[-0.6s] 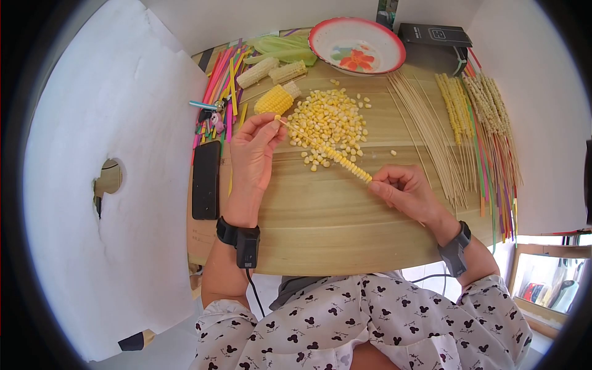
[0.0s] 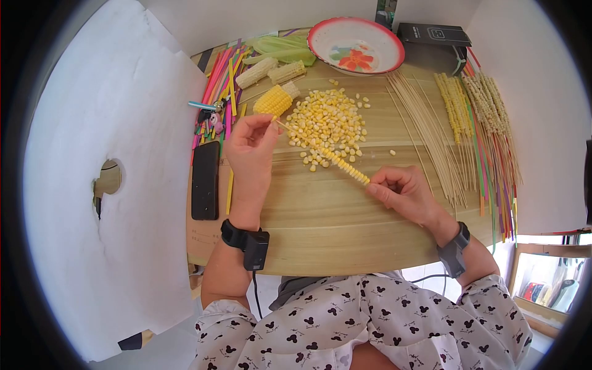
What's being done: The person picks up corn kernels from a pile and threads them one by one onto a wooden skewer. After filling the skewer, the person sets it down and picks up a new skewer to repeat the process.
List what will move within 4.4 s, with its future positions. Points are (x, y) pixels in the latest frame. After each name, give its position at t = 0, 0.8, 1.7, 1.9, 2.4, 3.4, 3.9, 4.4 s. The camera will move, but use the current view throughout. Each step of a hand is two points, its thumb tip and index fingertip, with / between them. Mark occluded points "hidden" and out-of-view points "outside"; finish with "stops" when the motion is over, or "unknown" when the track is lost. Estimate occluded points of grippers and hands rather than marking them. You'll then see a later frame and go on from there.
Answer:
wooden skewer threaded with corn kernels: (349, 168) (349, 169) (351, 168) (352, 168) (352, 167) (357, 165) (368, 149) (366, 154)
yellow corn kernel: (275, 118) (276, 118) (275, 118) (278, 118) (293, 127) (326, 140) hidden hidden
left hand: (274, 124)/(270, 118) (275, 125)/(270, 117) (273, 125)/(268, 116) (275, 126)/(271, 117) (289, 133)/(287, 123) (320, 150)/(319, 139) (307, 142)/(307, 136) (317, 154)/(318, 146)
right hand: (371, 189)/(371, 194) (371, 191)/(373, 194) (373, 189)/(375, 195) (374, 187)/(374, 194) (374, 186)/(375, 193) (375, 182)/(377, 191) (382, 170)/(382, 177) (381, 173)/(380, 181)

